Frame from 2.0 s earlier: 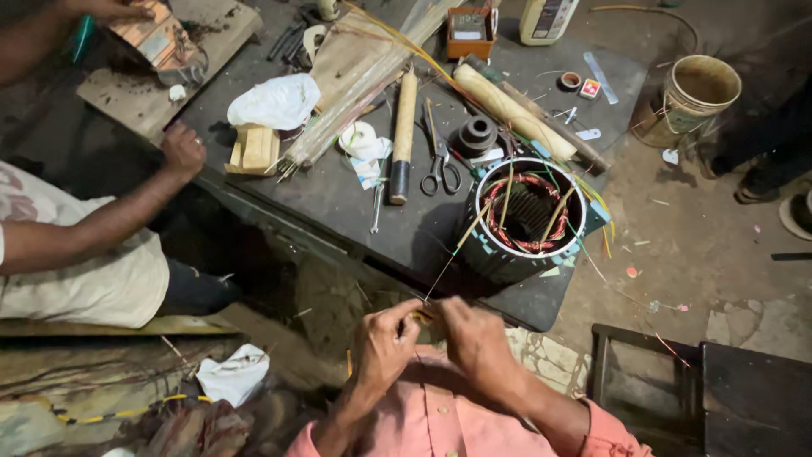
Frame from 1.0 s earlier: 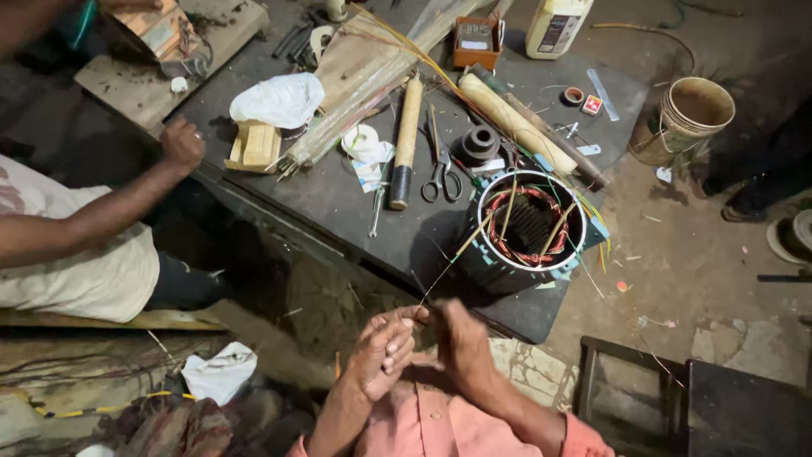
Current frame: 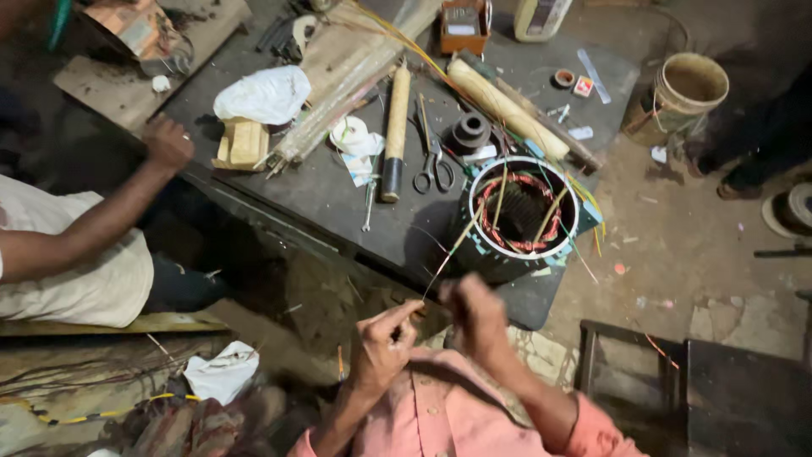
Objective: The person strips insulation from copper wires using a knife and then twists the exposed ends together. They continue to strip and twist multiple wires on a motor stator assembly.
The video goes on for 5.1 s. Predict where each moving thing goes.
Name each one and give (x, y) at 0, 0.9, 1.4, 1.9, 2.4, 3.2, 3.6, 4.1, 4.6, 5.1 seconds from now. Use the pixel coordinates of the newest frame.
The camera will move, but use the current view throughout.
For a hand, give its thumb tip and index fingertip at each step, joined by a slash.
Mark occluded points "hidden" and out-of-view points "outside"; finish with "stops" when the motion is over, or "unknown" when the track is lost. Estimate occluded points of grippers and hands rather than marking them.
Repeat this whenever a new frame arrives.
small knife: (434, 282) (451, 260) hidden hidden hidden hidden (443, 251) (469, 258) (496, 262) hidden
copper lead wires with yellow sleeve: (448, 258) (449, 258) (445, 251) (460, 264) (455, 258) (456, 254) (451, 255) (444, 231) (454, 246) (453, 247)
left hand: (409, 320)/(416, 300) (401, 315)/(415, 308) (392, 300)/(404, 286) (428, 339)/(428, 319) (415, 333)/(424, 306) (420, 317)/(433, 311) (422, 315)/(435, 311) (410, 297)/(412, 270) (419, 305)/(425, 284) (425, 296)/(431, 294)
right hand: (450, 290)/(459, 293) (457, 287)/(452, 291) (480, 298)/(473, 302) (474, 297)/(476, 292) (469, 299)/(466, 292) (457, 307)/(453, 295) (466, 294)/(459, 284) (481, 271)/(485, 266) (501, 266)/(503, 255) (441, 274)/(433, 256)

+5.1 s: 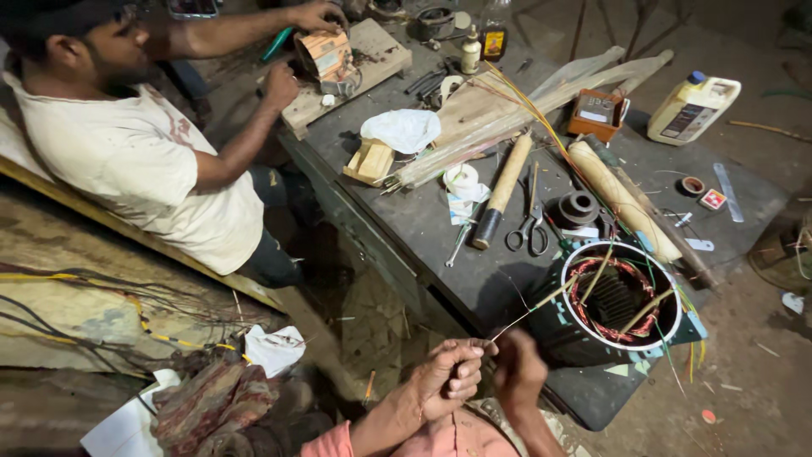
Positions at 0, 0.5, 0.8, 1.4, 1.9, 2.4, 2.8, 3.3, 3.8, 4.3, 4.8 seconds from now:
small knife: hidden hidden hidden (507, 321) (513, 326) (519, 330) (485, 356) (503, 334) (558, 364) (494, 364) (495, 362)
copper lead wires with yellow sleeve: (527, 312) (526, 311) (516, 317) (509, 320) (511, 313) (520, 324) (520, 323) (516, 325) (517, 324) stops
left hand: (483, 350)/(489, 350) (477, 350)/(490, 349) (463, 359)/(479, 359) (456, 359)/(473, 360) (458, 342)/(471, 339) (458, 382)/(478, 354) (460, 374)/(477, 352) (467, 384)/(477, 355) (472, 371)/(485, 368) (466, 388)/(484, 360) (462, 383)/(480, 359)
right hand: (505, 334)/(503, 314) (496, 343)/(492, 317) (492, 357)/(487, 342) (504, 361)/(500, 340) (512, 393)/(505, 350) (521, 369)/(525, 352) (506, 370)/(508, 358) (518, 380)/(512, 366) (566, 385)/(569, 378) (515, 386)/(518, 377) (522, 386)/(515, 363)

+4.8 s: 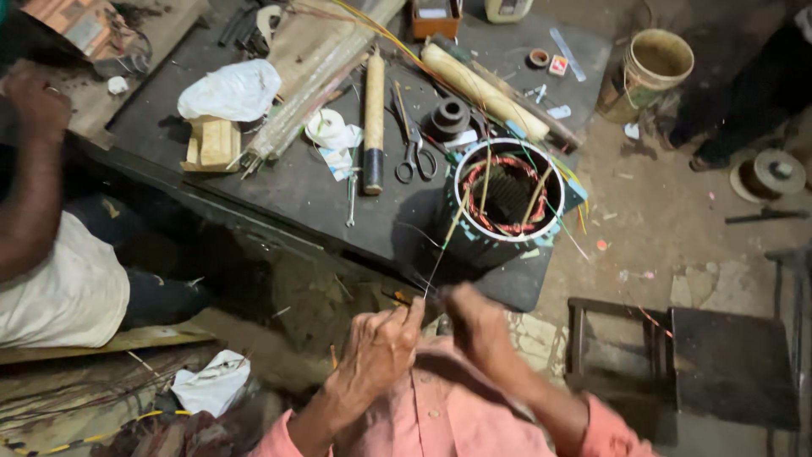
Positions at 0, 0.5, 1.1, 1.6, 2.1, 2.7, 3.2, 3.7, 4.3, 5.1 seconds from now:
small knife: (431, 292) (438, 249) (474, 271) (512, 262) (461, 254) (431, 287) (435, 252) (497, 269) (523, 267) (775, 230)
left hand: (410, 325)/(417, 297) (411, 326)/(416, 302) (430, 316)/(441, 314) (399, 287)/(408, 275) (420, 336)/(427, 302) (407, 315)/(416, 300) (406, 318)/(419, 313) (415, 291)/(404, 272) (416, 296)/(418, 292) (416, 340)/(406, 300)
right hand: (462, 301)/(448, 285) (464, 294)/(453, 272) (488, 293)/(487, 282) (522, 274)/(520, 262) (473, 284)/(460, 264) (459, 298)/(447, 286) (454, 298)/(447, 277) (502, 278)/(500, 270) (529, 283)/(526, 275) (721, 264)/(741, 251)

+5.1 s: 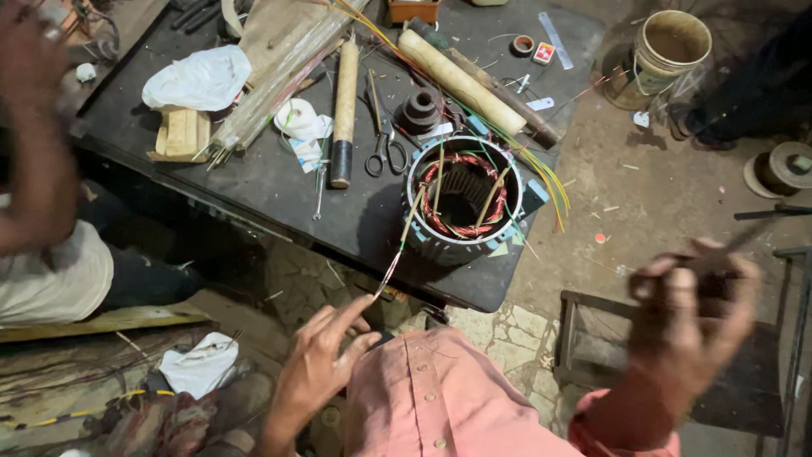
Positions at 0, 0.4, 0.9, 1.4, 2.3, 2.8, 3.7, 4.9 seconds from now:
small knife: (736, 244) (723, 259) (590, 171) (566, 125) (543, 261) (587, 257) (503, 264) (512, 211)
copper lead wires with yellow sleeve: (400, 249) (447, 269) stops
green lead wire with copper end: (520, 235) (520, 235) (520, 235) (520, 235) (504, 248) (515, 213) (499, 227) (502, 227)
left hand: (372, 337)/(366, 297) (329, 258)/(331, 225) (444, 132)/(464, 118) (416, 161)/(423, 141) (504, 244)/(513, 242) (517, 222)/(518, 221) (504, 278)/(498, 265) (516, 293)/(509, 274)
right hand: (679, 276)/(700, 264) (697, 238)/(693, 237) (590, 144)/(564, 146) (554, 99)/(528, 107) (503, 273)/(496, 274) (557, 261)/(552, 266) (527, 251)/(509, 252) (539, 228)/(518, 227)

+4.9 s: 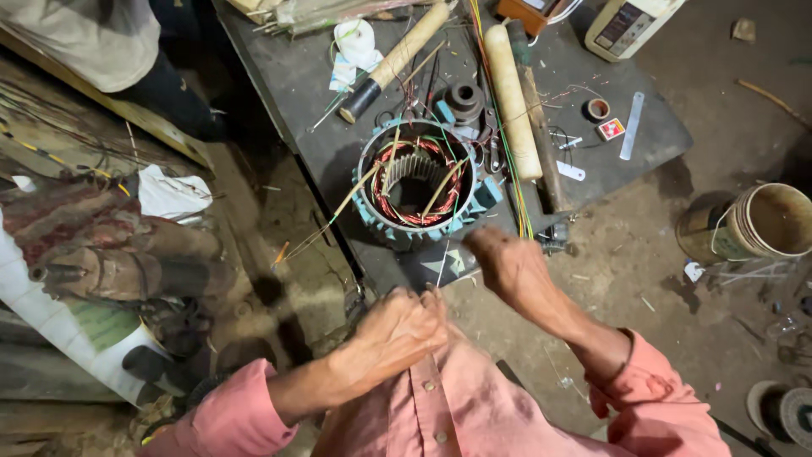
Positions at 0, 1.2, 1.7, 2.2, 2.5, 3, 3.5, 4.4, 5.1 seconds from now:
small knife: (464, 242) (497, 250) (486, 241) (472, 252) (469, 254) (474, 262) (480, 270) (467, 251) (530, 260)
green lead wire with copper end: (447, 250) (442, 246) (454, 250) (449, 253) (444, 252) (439, 252) (440, 250) (458, 237) (476, 208)
left hand: (420, 315)/(427, 295) (428, 305)/(434, 302) (439, 316)/(443, 296) (444, 327)/(442, 309) (441, 325)/(435, 304) (421, 305)/(429, 294) (418, 302)/(425, 298) (464, 291)/(465, 272) (468, 221)/(479, 210)
right hand: (476, 274)/(458, 260) (511, 265)/(511, 266) (498, 253)/(500, 245) (484, 273)/(468, 262) (485, 288)/(471, 270) (448, 298)/(457, 275) (501, 248)/(490, 254) (468, 241)/(465, 230) (510, 233)/(502, 235)

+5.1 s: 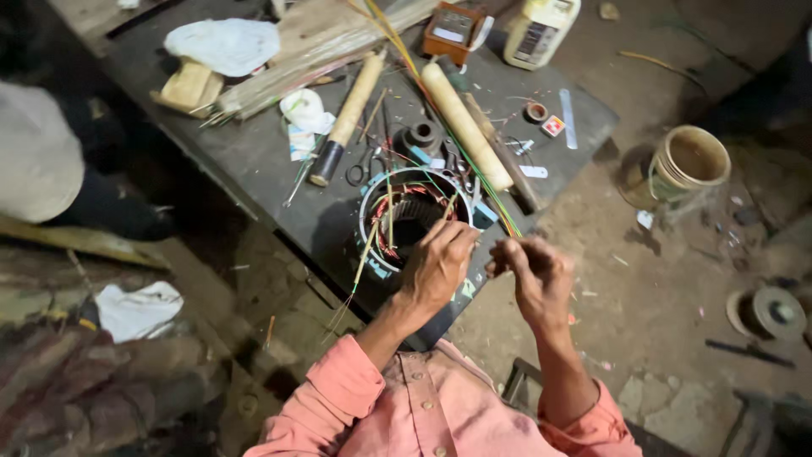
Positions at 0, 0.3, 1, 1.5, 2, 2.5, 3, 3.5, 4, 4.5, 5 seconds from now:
small knife: (535, 260) (543, 239) hidden hidden hidden hidden hidden hidden hidden hidden hidden
copper lead wires with yellow sleeve: (351, 294) (351, 294) (351, 294) (361, 289) (389, 287) (416, 276) (434, 277) (432, 275) (423, 282) (398, 283) (393, 289)
left hand: (469, 244)/(476, 231) (460, 244)/(476, 226) (474, 240)/(485, 228) (352, 316)/(338, 296) (391, 351)/(385, 344) (405, 281)/(419, 276) (412, 280)/(431, 272) (410, 277)/(427, 271) (409, 285)/(422, 281) (397, 283)/(411, 276) (391, 284)/(403, 278)
right hand: (510, 242)/(501, 245) (515, 220)/(502, 228) (556, 249)/(556, 251) (516, 374)/(536, 363) (394, 302)/(381, 306) (454, 318)/(444, 306) (455, 330)/(467, 298) (446, 297)/(452, 295) (499, 379)/(507, 369) outside (669, 421)/(619, 404)

